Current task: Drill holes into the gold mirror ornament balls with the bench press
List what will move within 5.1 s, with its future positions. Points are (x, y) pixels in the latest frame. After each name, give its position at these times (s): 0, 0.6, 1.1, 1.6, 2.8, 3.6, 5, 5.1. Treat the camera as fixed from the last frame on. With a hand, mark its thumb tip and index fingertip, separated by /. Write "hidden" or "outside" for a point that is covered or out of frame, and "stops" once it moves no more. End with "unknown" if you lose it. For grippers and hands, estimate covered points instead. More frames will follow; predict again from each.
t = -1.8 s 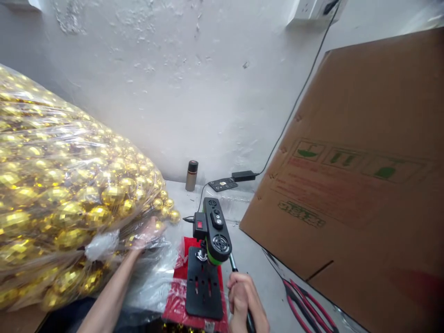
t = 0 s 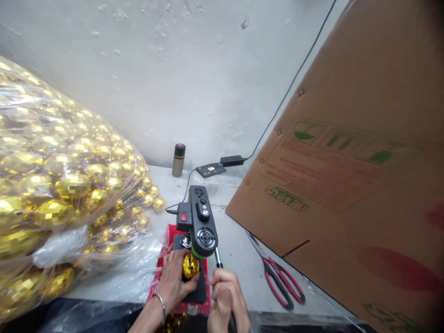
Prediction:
gold mirror ball: hidden hidden hidden hidden hidden (181, 263) (191, 265) (188, 264)
drill press lever with black grip: (226, 297) (226, 298) (224, 292) (220, 290) (229, 295) (236, 293) (239, 290) (240, 289)
right hand: (225, 286)/(211, 305) (225, 289)/(210, 305) (225, 287)/(211, 305) (220, 289)/(206, 305) (224, 279)/(213, 298) (227, 271)/(218, 290) (233, 263)/(219, 286) (233, 263)/(221, 288)

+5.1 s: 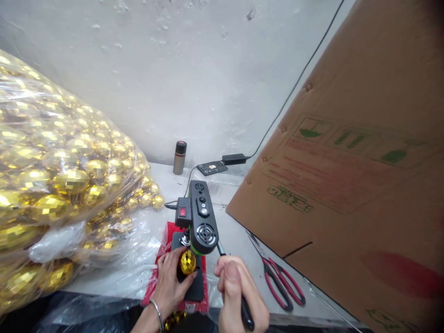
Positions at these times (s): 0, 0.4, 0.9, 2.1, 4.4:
gold mirror ball: (187, 262) (172, 256) (183, 260) (189, 264) hidden
drill press lever with black grip: (237, 290) (237, 291) (238, 288) (223, 294) (232, 295)
left hand: (191, 270)/(187, 251) (179, 264)/(173, 243) (186, 265)/(180, 247) (190, 273)/(189, 256) (147, 227)/(143, 222)
right hand: (231, 263)/(218, 288) (231, 263)/(218, 292) (233, 260)/(219, 289) (225, 289)/(205, 304) (229, 269)/(215, 293)

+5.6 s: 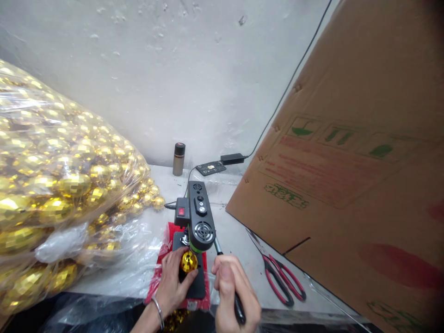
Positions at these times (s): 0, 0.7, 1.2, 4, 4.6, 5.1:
gold mirror ball: hidden hidden hidden (165, 262) (186, 265) (191, 264)
drill press lever with black grip: (231, 288) (223, 289) (222, 287) (233, 280) (232, 284) (227, 286)
left hand: (193, 268)/(189, 250) (193, 270)/(190, 253) (194, 271)/(190, 253) (164, 258)/(161, 250) (189, 271)/(184, 251) (195, 271)/(190, 253)
right hand: (228, 265)/(215, 285) (223, 283)/(207, 298) (223, 283)/(204, 297) (229, 253)/(218, 283) (228, 260)/(216, 287) unknown

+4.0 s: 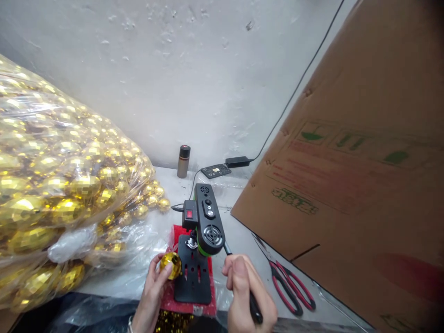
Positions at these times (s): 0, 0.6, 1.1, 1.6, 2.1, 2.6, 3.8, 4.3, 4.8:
gold mirror ball: (171, 265) (191, 269) (196, 268) (196, 268) (196, 268) (196, 268) hidden hidden hidden
gold mirror ball: hidden (146, 229) (146, 229) (146, 229) (146, 229) (146, 229) (136, 233) (151, 240) (187, 263)
drill press lever with black grip: (245, 288) (243, 292) (237, 293) (232, 294) (231, 294) (231, 295) (235, 295) (242, 294) (244, 291)
left hand: (169, 262)/(167, 254) (194, 276)/(189, 255) (200, 276)/(195, 257) (201, 277)/(196, 259) (201, 277)/(196, 258) (200, 277)/(196, 257) (143, 234)/(144, 229) (154, 232)/(151, 228) (186, 263)/(178, 248)

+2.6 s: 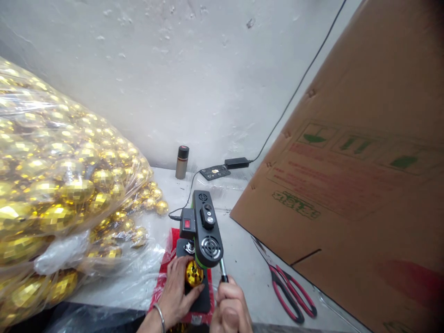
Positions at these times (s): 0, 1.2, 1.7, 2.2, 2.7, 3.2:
gold mirror ball: (139, 237) (131, 240) (145, 249) (184, 275) (194, 275) (182, 273)
drill press lever with black grip: (230, 306) (235, 309) (242, 309) stops
left hand: (198, 283)/(194, 262) (139, 238)/(140, 233) (150, 237)/(147, 232) (184, 268)/(175, 252) (192, 279)/(186, 257) (178, 268)/(176, 254)
right hand: (230, 306)/(212, 314) (232, 291)/(217, 315) (235, 282)/(224, 309) (234, 282)/(225, 307) (236, 281)/(223, 305) (237, 280)/(224, 310)

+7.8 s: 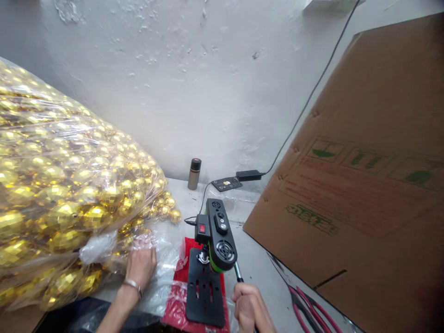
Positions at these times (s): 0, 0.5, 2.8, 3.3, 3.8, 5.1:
gold mirror ball: hidden (156, 243) (208, 285) (208, 286) (209, 285) (206, 316)
left hand: (156, 248)/(157, 245) (163, 244)/(161, 235) (213, 297)/(208, 274) (214, 296)/(208, 273) (214, 297)/(209, 273) (198, 314)/(193, 282)

